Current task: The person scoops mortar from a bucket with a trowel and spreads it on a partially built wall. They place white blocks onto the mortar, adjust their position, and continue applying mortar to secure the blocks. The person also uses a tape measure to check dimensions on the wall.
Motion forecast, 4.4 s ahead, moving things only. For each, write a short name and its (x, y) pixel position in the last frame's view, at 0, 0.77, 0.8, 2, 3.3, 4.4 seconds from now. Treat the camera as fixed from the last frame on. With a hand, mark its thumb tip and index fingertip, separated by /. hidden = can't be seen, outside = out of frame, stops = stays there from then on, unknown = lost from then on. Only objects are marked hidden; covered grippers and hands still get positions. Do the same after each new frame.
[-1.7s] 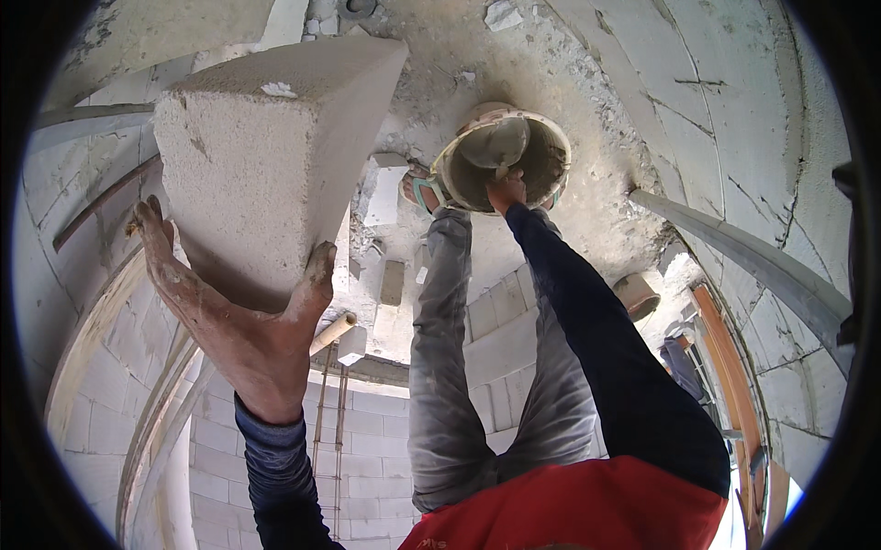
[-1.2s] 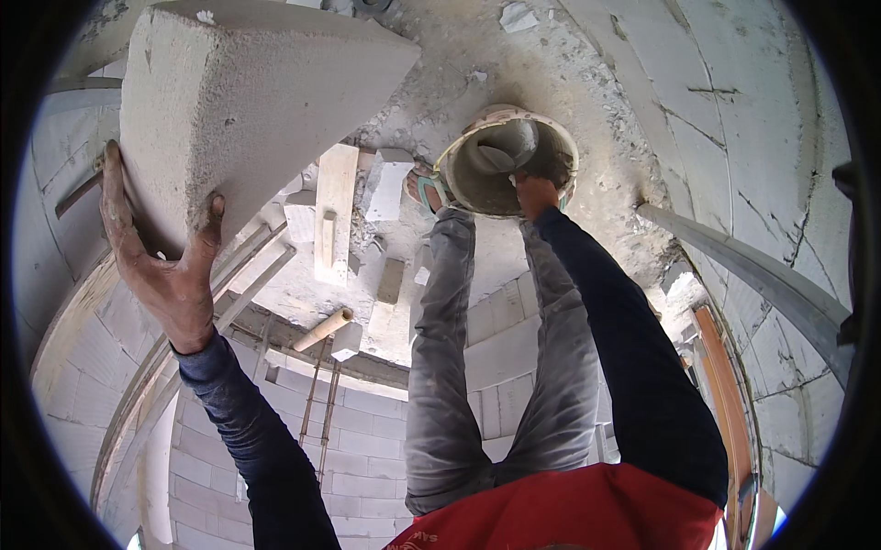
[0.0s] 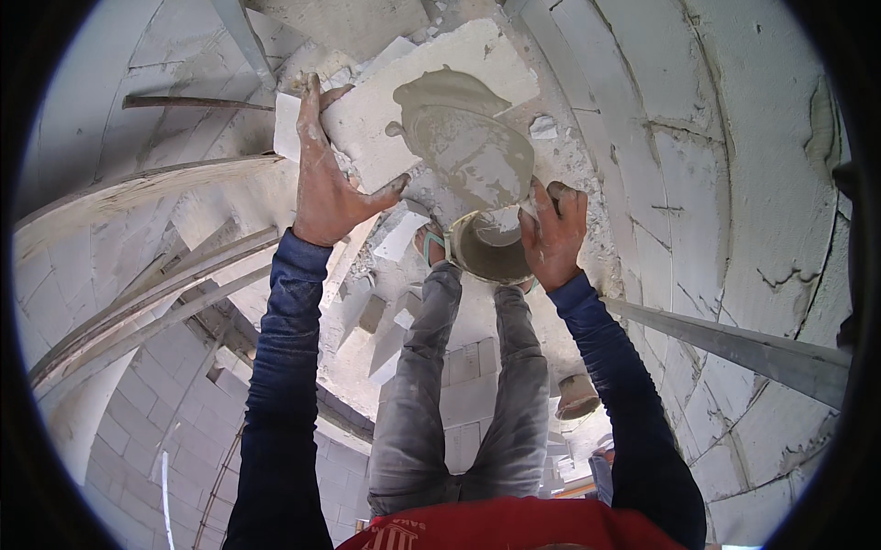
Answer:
white concrete block: (420, 107) (420, 161) (419, 162) (475, 156) (474, 163) (398, 156)
mortar trowel: (482, 165) (485, 239) (485, 240) (514, 178) (603, 142) (495, 241)
left hand: (399, 177)/(316, 80) (412, 235)/(362, 149) (411, 237)/(361, 149) (458, 219)/(388, 131) (462, 228)/(398, 145) (373, 235)/(326, 178)
right hand: (529, 213)/(529, 177) (495, 265)/(500, 255) (492, 268)/(498, 257) (541, 253)/(549, 219) (589, 262)/(596, 244) (506, 289)/(524, 268)

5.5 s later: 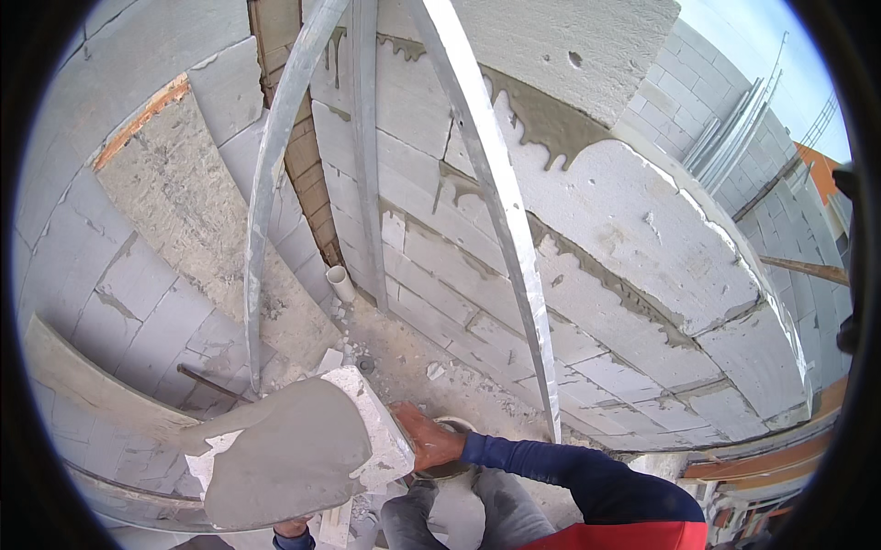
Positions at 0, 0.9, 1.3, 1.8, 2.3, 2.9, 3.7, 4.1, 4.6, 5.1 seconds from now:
white concrete block: (296, 451) hidden hidden hidden (802, 143) (761, 197) (757, 212) (761, 217) (772, 214) (764, 214)

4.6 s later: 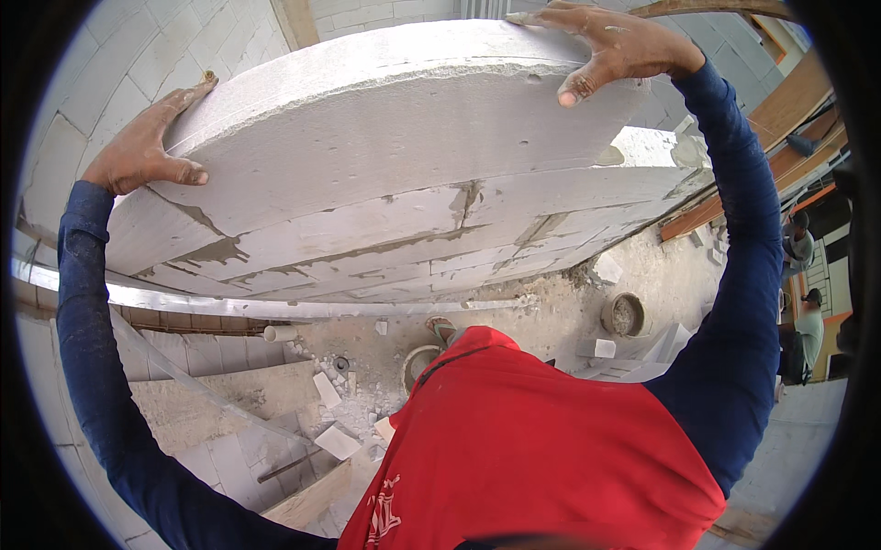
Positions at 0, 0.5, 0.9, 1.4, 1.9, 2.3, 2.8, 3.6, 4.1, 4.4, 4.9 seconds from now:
white concrete block: (392, 124) (387, 131) (383, 140) (366, 151) (297, 157) stops
mortar trowel: hidden hidden hidden hidden (434, 368) (434, 368) (433, 368) (421, 357) (416, 367) (410, 359) (295, 267)
mortar bucket: (423, 366) (423, 366) (423, 366) (423, 366) (423, 366) (423, 366) (421, 375) (368, 386) stops
left hand: (195, 177)/(200, 87) (165, 207)/(174, 104) (170, 205)/(179, 100) (181, 203)/(185, 114) (225, 316)/(195, 309) (422, 422)/(418, 427) (421, 387)/(423, 392) (344, 395)/(350, 398) (437, 455)/(445, 458) (460, 447)/(472, 450) (434, 437)/(441, 440)
right hand: (571, 99)/(539, 18) (594, 97)/(566, 24) (597, 99)/(569, 22) (620, 90)/(591, 17) (519, 266)/(513, 249) (460, 373)/(453, 366) (452, 359)/(447, 354) (443, 350)/(430, 346) (432, 377)/(438, 376) (440, 379)/(439, 367) (340, 300)/(342, 281)

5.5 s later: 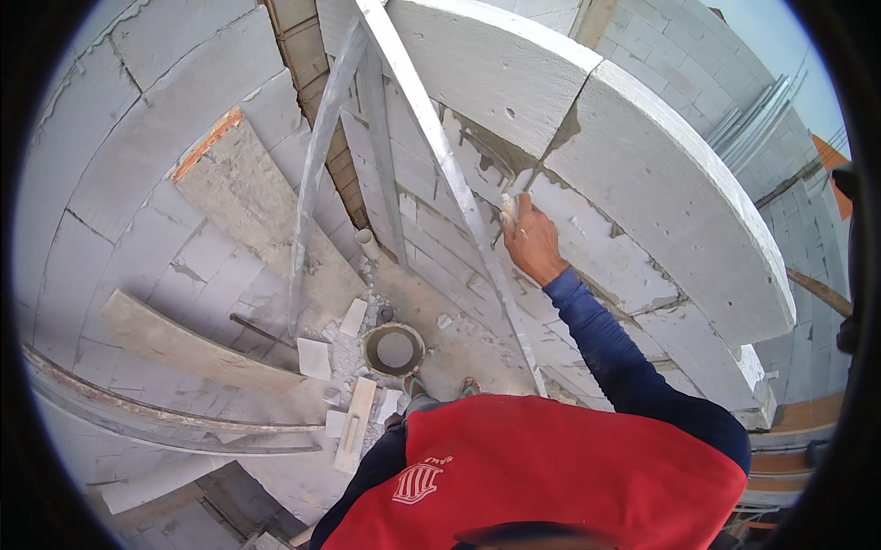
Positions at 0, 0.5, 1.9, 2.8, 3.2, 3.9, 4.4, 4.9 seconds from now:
mortar trowel: (498, 165) (476, 161) (663, 292) (631, 285) (598, 147) (543, 150) (486, 109) (408, 144)
left hand: (405, 417)/(397, 418) (408, 416)/(400, 418) (408, 392)/(398, 389) (403, 424)/(398, 424) (393, 419)/(392, 422) (382, 396)/(378, 393) (389, 388)/(381, 388) (363, 409)/(361, 408)
right hand: (507, 219)/(521, 208) (491, 208)/(505, 197) (651, 346)/(667, 332) (613, 337)/(623, 330) (615, 219)/(628, 209) (564, 212)/(576, 200) (512, 157)/(529, 148) (400, 194)/(414, 190)

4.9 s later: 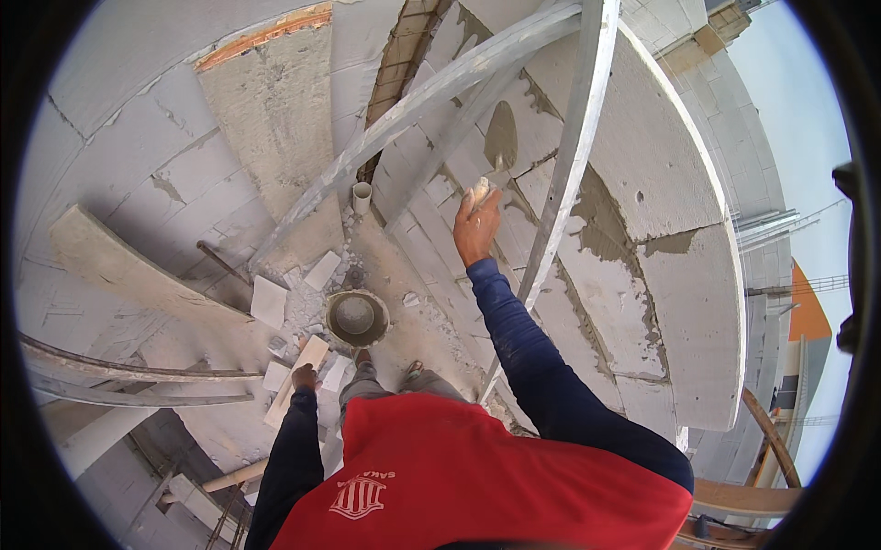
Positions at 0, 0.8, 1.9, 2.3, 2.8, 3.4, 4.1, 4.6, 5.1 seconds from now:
mortar trowel: (500, 144) (513, 228) (438, 68) (448, 55) (475, 55) (448, 249) (770, 254) (732, 234) (735, 264)
left hand: (317, 376)/(315, 374) (303, 365)/(305, 368) (327, 406)/(326, 404) (319, 392)/(324, 393) (310, 391)/(314, 392) (304, 363)/(309, 363) (364, 360)/(361, 363) (344, 367)/(341, 361) (445, 274)/(443, 274)
right hand: (471, 193)/(485, 194) (493, 247)/(499, 247) (416, 113)/(420, 99) (433, 101)/(438, 87) (436, 107)/(452, 98) (453, 293)/(457, 282) (739, 318)/(757, 300) (709, 298)/(736, 269) (701, 336)/(727, 314)

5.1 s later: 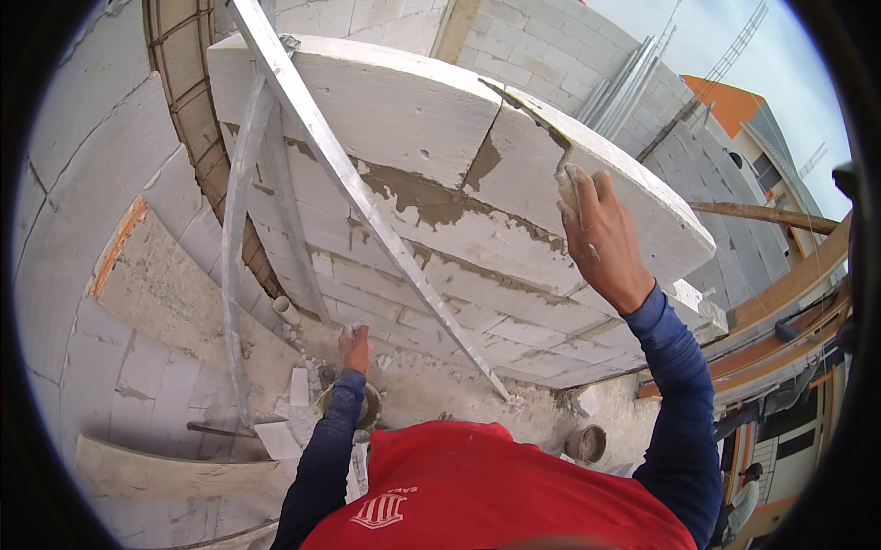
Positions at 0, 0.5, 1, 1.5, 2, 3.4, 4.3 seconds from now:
mortar trowel: (544, 126) (532, 112) (567, 138) (539, 126) (570, 137) (478, 193) (671, 316)
left hand: (362, 326)/(363, 327) (448, 61)/(449, 46) (444, 53)/(439, 42) (448, 48)/(435, 41) (448, 51)/(435, 44) (523, 87)/(504, 80) (542, 99)/(512, 82)
right hand: (572, 212)/(576, 172) (558, 187)/(561, 151) (597, 213)/(599, 174) (593, 137)/(573, 153) (623, 117)/(603, 147) (486, 249)/(499, 243) (663, 344)/(656, 352)

